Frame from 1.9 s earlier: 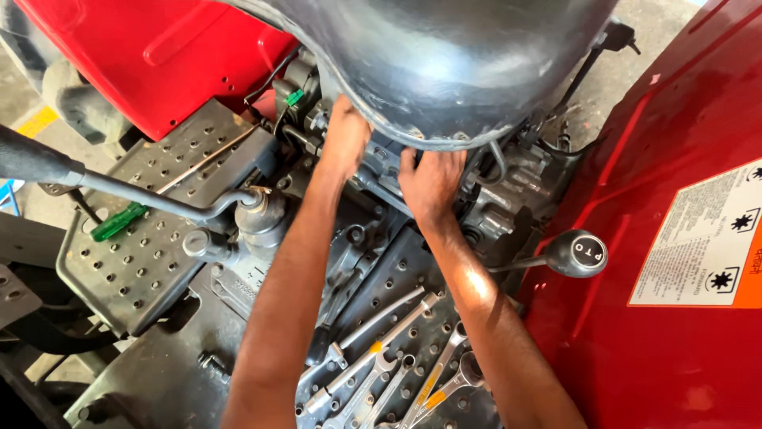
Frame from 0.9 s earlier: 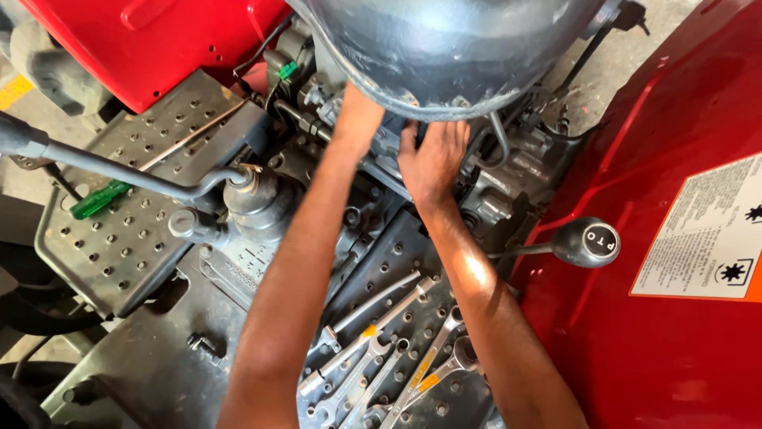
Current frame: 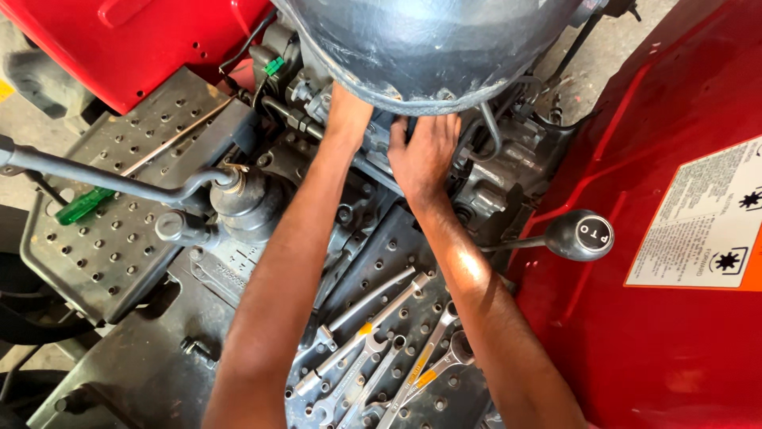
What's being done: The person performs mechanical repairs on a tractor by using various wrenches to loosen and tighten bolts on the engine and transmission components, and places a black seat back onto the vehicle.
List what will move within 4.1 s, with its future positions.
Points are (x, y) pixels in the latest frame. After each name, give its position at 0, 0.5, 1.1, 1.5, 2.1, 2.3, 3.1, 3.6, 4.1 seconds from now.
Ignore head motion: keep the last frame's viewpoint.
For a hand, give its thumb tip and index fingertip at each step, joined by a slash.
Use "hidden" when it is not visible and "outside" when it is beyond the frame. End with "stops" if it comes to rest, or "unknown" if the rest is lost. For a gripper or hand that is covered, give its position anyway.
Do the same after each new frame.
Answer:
left hand: (380, 75)/(374, 56) (381, 78)/(382, 64) (380, 75)/(377, 58) (375, 75)/(373, 59) (293, 234)/(295, 219) (179, 337)/(172, 321) outside outside outside
right hand: (401, 118)/(419, 100) (396, 123)/(410, 102) (393, 125)/(406, 105) (387, 126)/(404, 101) (393, 122)/(423, 86) (386, 159)/(404, 138) outside outside outside

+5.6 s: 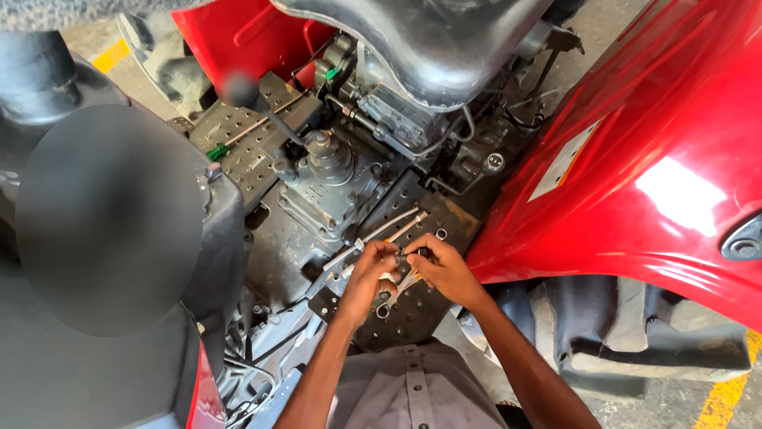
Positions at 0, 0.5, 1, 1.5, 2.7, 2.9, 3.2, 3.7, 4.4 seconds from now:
dark metal bolt: (402, 254) (405, 258) (406, 263) (403, 266) (347, 91) (348, 60) (349, 59) hidden hidden
small metal nut: (420, 253) (417, 257) (417, 261) (416, 262) (380, 176) (396, 178) (393, 156) (397, 126) hidden
left hand: (387, 253)/(395, 255) (395, 259)/(404, 254) (401, 260)/(404, 255) (402, 270)/(409, 261) (354, 86)/(351, 89) (343, 48)/(339, 53) (347, 48)/(347, 45) (361, 43)/(356, 45) (378, 79)/(365, 51)
right hand: (410, 259)/(409, 256) (409, 268)/(409, 252) (408, 270)/(414, 259) (412, 246)/(415, 247) (394, 191)/(389, 185) (396, 165)/(390, 162) (393, 142)/(388, 141) (397, 111)/(389, 111) (455, 75)/(438, 64)

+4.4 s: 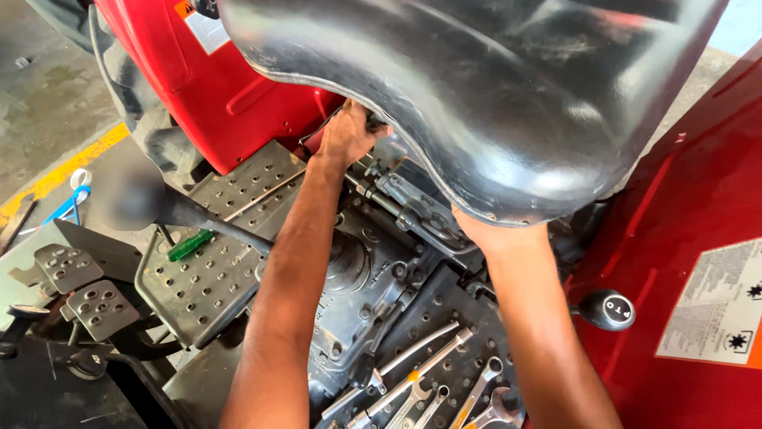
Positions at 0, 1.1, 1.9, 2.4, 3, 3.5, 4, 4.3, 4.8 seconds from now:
left hand: (389, 131)/(369, 94) (382, 120)/(372, 95) (363, 114)/(352, 108) (385, 121)/(375, 99) (384, 122)/(374, 98) (384, 106)/(375, 100) (380, 97)/(383, 99) (385, 105)/(380, 106) (388, 119)/(376, 102)
right hand: (522, 135)/(490, 118) (401, 187)/(392, 184) (403, 137)/(392, 128) (414, 130)/(407, 118) (408, 128)/(407, 122) (389, 120)/(395, 116) (368, 150)/(370, 140) (408, 131)/(402, 127) (408, 128)/(404, 122)

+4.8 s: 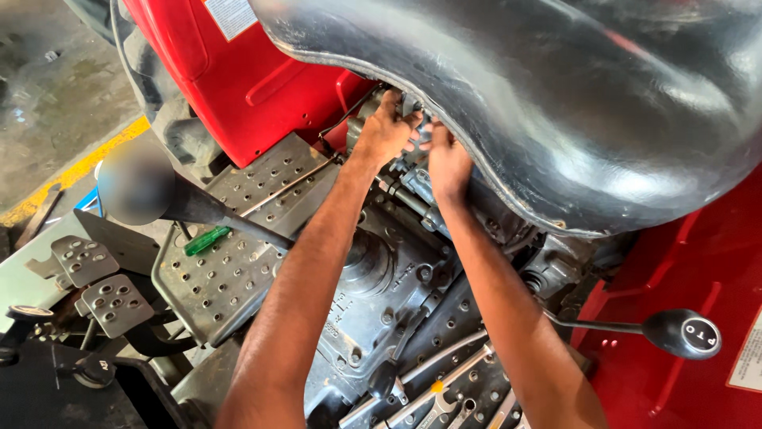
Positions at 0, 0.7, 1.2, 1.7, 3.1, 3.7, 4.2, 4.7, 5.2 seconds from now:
left hand: (418, 115)/(405, 97) (414, 117)/(402, 89) (411, 121)/(403, 95) (405, 120)/(403, 94) (402, 122)/(402, 95) (408, 127)/(412, 94) (409, 130)/(414, 107) (400, 122)/(402, 89) (448, 399)/(443, 395)
right hand: (439, 124)/(434, 118) (436, 122)/(426, 122) (434, 137)/(430, 139) (426, 140)/(421, 146) (423, 110)/(424, 109) (426, 111)/(421, 117) (417, 121)/(411, 131) (430, 183)/(427, 212) outside

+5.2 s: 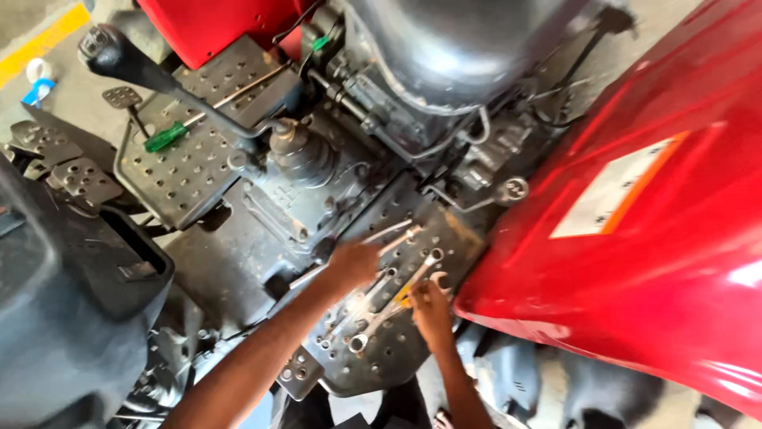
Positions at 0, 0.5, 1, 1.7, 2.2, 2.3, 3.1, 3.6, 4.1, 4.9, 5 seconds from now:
long offset ring wrench: (396, 302) (401, 306) (410, 288) (413, 203) (409, 160) (408, 156) (403, 162) (397, 153) (414, 154) (412, 157) (406, 164)
small open-end wrench: (352, 305) (362, 291) hidden hidden hidden hidden hidden hidden (392, 109) stops
left hand: (370, 259)/(368, 258) (362, 294)/(366, 283) (374, 247)/(375, 237) (403, 92)/(405, 74) (405, 89)/(407, 90) (405, 88)/(408, 93) (408, 85)/(412, 93) (410, 79)/(413, 89) (411, 71)/(418, 75) stops
right hand: (409, 284)/(412, 282) (394, 301)/(423, 270) (409, 286)/(443, 248) (413, 181)/(414, 166) (430, 128)/(411, 128) (432, 127)/(409, 132) (432, 129)/(401, 145) (431, 115)/(418, 122) (439, 122)/(413, 143) (436, 123)/(412, 147) (436, 119)/(415, 138)

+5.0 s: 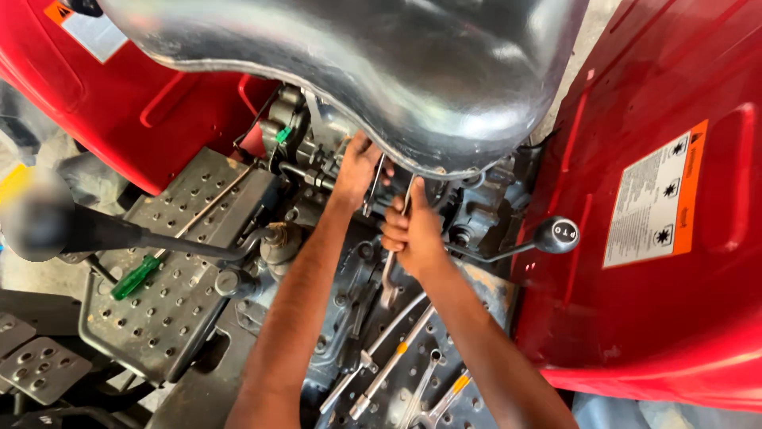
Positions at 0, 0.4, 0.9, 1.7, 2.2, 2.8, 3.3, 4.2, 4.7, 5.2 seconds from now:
long offset ring wrench: (400, 231) (404, 225) (405, 216) (406, 209) (401, 224) (394, 231) (396, 229) (399, 220) (398, 220) (396, 233)
left hand: (382, 136)/(387, 137) (380, 135)/(385, 139) (382, 137)/(389, 141) (381, 142)/(390, 145) (379, 148)/(386, 145) (380, 146)/(388, 146) (374, 148)/(383, 151) stops
right hand: (422, 178)/(406, 204) (421, 180)/(401, 209) (418, 160)/(406, 172) (421, 163)/(410, 177) (414, 191)/(398, 217) (418, 183)/(402, 206) (408, 182)/(390, 210) (389, 200)/(390, 210) (387, 200)/(392, 203) (388, 217)/(385, 234)

